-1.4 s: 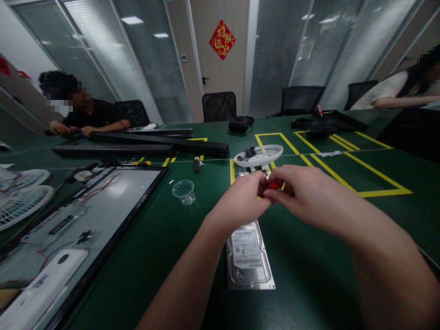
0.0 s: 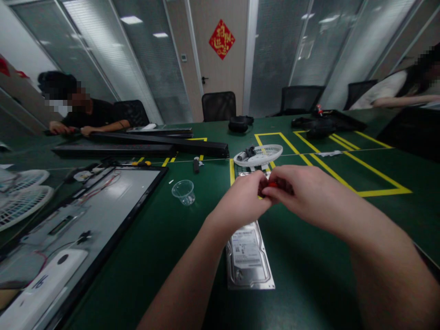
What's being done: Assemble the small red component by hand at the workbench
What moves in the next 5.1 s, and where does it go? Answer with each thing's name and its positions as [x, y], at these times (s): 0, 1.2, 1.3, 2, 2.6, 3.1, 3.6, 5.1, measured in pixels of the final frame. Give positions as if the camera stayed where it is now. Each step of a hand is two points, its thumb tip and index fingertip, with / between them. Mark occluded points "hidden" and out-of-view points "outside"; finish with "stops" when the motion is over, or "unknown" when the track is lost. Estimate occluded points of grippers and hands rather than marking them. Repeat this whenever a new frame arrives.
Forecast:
right hand: [268, 188]/[270, 189] [278, 187]/[264, 188] [274, 187]/[266, 188] [271, 189]/[265, 188] [277, 186]/[264, 188] [277, 188]/[263, 189] stops

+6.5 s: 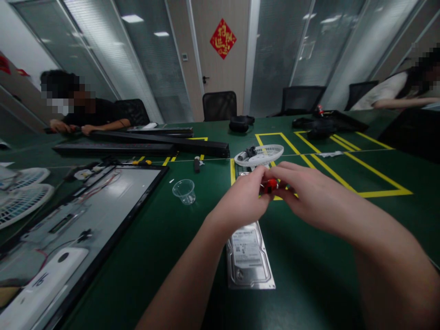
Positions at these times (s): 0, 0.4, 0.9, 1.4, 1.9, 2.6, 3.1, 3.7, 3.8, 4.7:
left hand: [270, 193]/[276, 183] [273, 196]/[276, 185] [270, 195]/[276, 184] [270, 195]/[276, 184] [270, 196]/[275, 184] [276, 200]/[275, 190] [276, 200]/[275, 191] [273, 198]/[276, 194] stops
right hand: [281, 187]/[261, 184] [274, 188]/[263, 183] [275, 188]/[261, 186] [278, 189]/[260, 184] [279, 186]/[260, 185] [270, 188]/[268, 190] [270, 189]/[270, 189] [267, 190]/[270, 189] [274, 190]/[266, 190] [268, 191]/[269, 188]

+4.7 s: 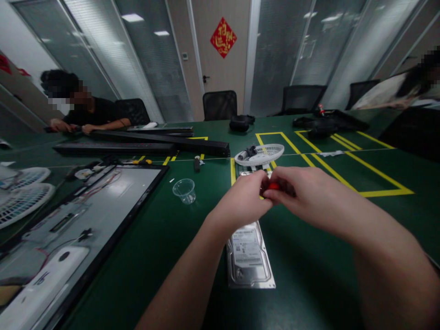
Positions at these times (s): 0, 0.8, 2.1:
right hand: [269, 190]/[269, 188] [280, 187]/[267, 189] [277, 188]/[269, 186]

